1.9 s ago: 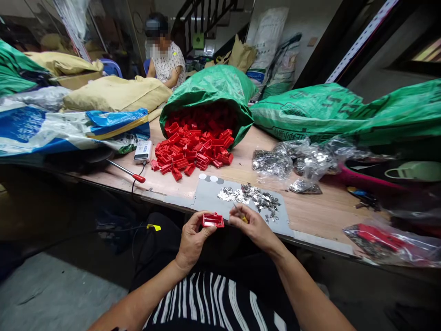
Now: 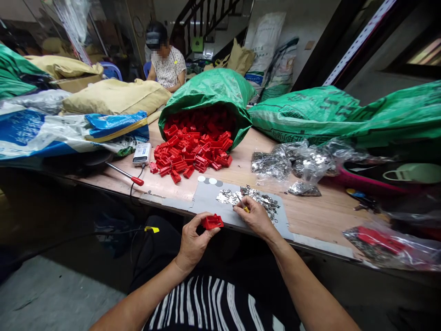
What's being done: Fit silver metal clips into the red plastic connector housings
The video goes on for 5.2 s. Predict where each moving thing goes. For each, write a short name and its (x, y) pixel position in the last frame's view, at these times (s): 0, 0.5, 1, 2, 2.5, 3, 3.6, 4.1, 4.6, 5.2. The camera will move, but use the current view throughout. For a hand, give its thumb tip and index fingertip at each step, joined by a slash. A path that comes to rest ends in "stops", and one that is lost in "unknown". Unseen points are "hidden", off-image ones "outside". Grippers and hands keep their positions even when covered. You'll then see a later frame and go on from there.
red plastic connector housing: (213, 222) (214, 220) (216, 219) (220, 222) (221, 223) (208, 210) stops
small yellow-handled screwdriver: (245, 208) (244, 215) (242, 218) (238, 225) (238, 223) (226, 216) (222, 218) stops
silver metal clip: (234, 207) (230, 214) (229, 219) (229, 226) hidden hidden hidden hidden hidden hidden
left hand: (218, 227)/(214, 216) (219, 225)/(214, 215) (219, 222)/(217, 204) (223, 225)/(223, 207) (228, 232)/(225, 212) (213, 215)/(214, 204) stops
right hand: (235, 207)/(238, 207) (232, 216)/(229, 216) (230, 220)/(224, 216) (229, 229)/(231, 227) (224, 227)/(232, 227) (224, 217)/(219, 213) (222, 218)/(217, 217) stops

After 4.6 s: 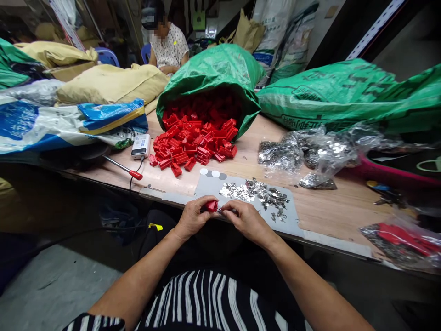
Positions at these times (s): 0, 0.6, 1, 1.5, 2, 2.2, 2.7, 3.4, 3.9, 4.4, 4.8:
small yellow-handled screwdriver: (225, 212) (223, 213) (224, 211) (227, 209) (229, 207) (235, 206) hidden hidden hidden hidden hidden
left hand: (218, 213)/(218, 202) (218, 212)/(219, 201) (217, 216)/(218, 204) (217, 216)/(219, 205) (220, 212)/(215, 201) (211, 197)/(207, 190) (203, 190)/(213, 193) (207, 193)/(216, 195) (210, 202)/(218, 207) (209, 225)/(210, 225) (204, 233)/(203, 230)
right hand: (225, 210)/(220, 212) (224, 213)/(219, 214) (224, 213)/(220, 215) (222, 213)/(217, 213) (230, 209)/(224, 208) (237, 207)/(230, 203) (227, 208)/(219, 187) (226, 210)/(217, 195) (234, 204)/(223, 200) (243, 194)/(238, 189) (205, 181)/(203, 177)

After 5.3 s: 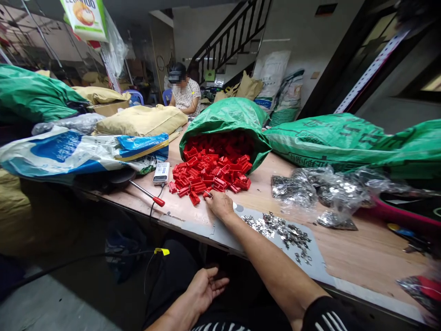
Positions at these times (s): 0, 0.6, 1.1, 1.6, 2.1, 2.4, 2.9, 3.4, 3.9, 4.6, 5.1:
red plastic connector housing: (207, 194) (235, 269) (255, 279) (255, 266) (258, 264) (257, 266) (257, 268) (256, 266) (257, 270) (258, 280) (244, 257)
small yellow-handled screwdriver: hidden (249, 273) (328, 271) (309, 267) (288, 261) (276, 265) (276, 269) (283, 264) (280, 266) (277, 277) (269, 259)
left hand: (218, 268)/(217, 267) (232, 272)/(239, 262) (251, 274)/(249, 263) (258, 272)/(245, 255) (259, 274)/(257, 253) (258, 273)/(259, 254) (257, 273)/(259, 255) (258, 274)/(254, 254) (257, 278)/(257, 258) (260, 290)/(259, 269) (245, 264)/(237, 249)
right hand: (207, 198)/(208, 198) (238, 275)/(238, 281) (313, 263)/(308, 259) (297, 254)/(296, 254) (274, 259)/(273, 260) (268, 262)/(264, 263) (268, 265)/(265, 266) (270, 263)/(264, 256) (266, 265)/(270, 266) (268, 279)/(268, 275) (255, 258)/(254, 254)

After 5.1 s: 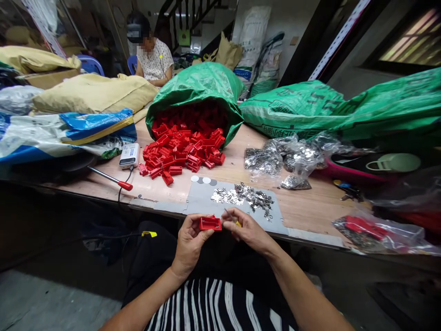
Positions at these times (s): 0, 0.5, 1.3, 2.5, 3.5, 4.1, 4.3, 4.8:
red plastic connector housing: (211, 223) (203, 219) (206, 218) (203, 207) (204, 208) (204, 216) (209, 220) (210, 224)
small yellow-handled screwdriver: (235, 222) (232, 220) (227, 218) (218, 214) hidden (223, 221) hidden hidden
left hand: (213, 229)/(206, 218) (204, 222)/(199, 210) (209, 215)/(206, 200) (209, 213)/(209, 202) (209, 213)/(210, 204) (206, 210)/(204, 211) (204, 212)/(203, 216) (203, 215)/(211, 217)
right hand: (223, 222)/(223, 219) (224, 201)/(223, 203) (216, 218)/(218, 222) (218, 214)/(212, 212) (214, 213)/(211, 215) (223, 221)/(216, 210) (218, 226)/(211, 212) (220, 228)/(212, 218)

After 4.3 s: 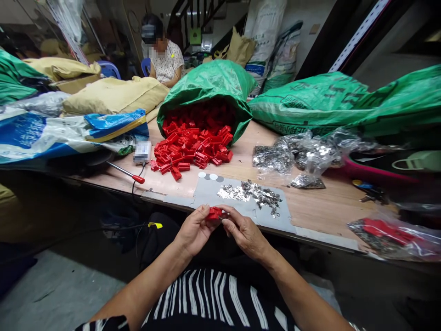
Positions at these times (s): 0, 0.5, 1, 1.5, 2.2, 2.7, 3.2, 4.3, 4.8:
red plastic connector housing: (214, 213) (216, 218) (215, 218) (213, 225) hidden hidden hidden hidden hidden
red plastic connector housing: (176, 173) (176, 173) (176, 173) (176, 173) (176, 173) (186, 185) (212, 228) (214, 227) (223, 215)
left hand: (209, 205)/(209, 209) (209, 209)/(217, 211) (209, 208)/(215, 211) (209, 216)/(214, 219) (204, 225)/(206, 221) (206, 225)/(211, 226) (215, 229)/(214, 224) (218, 228)/(213, 223) (229, 222)/(223, 210)
right hand: (223, 219)/(216, 206) (225, 221)/(217, 212) (224, 221)/(218, 213) (222, 215)/(214, 215) (183, 188)/(176, 179) (190, 190)/(187, 188) (221, 237)/(213, 230) (268, 204)/(262, 197) (243, 207)/(243, 206)

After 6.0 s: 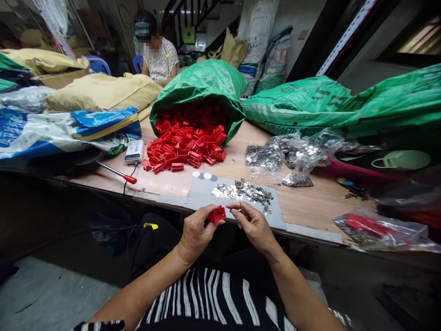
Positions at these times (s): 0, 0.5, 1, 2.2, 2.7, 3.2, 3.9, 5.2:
red plastic connector housing: (217, 215) (220, 222) (222, 231) (206, 212) (207, 209) (210, 211) (214, 213) (214, 215)
small yellow-handled screwdriver: (244, 212) (239, 217) (238, 227) hidden (242, 200) (229, 215) stops
silver metal clip: hidden hidden hidden hidden (230, 197) (221, 213) (225, 217) hidden
left hand: (221, 220)/(221, 207) (225, 227)/(226, 214) (227, 240)/(227, 225) (208, 216)/(206, 201) (209, 211)/(205, 194) (212, 210)/(209, 195) (216, 213)/(215, 196) (220, 224)/(217, 208)
right hand: (232, 210)/(227, 209) (225, 218)/(231, 216) (228, 229)/(231, 223) (230, 196)/(230, 197) (232, 199)/(230, 197) (224, 215)/(218, 215) (224, 222)/(219, 215) (219, 218)/(223, 216)

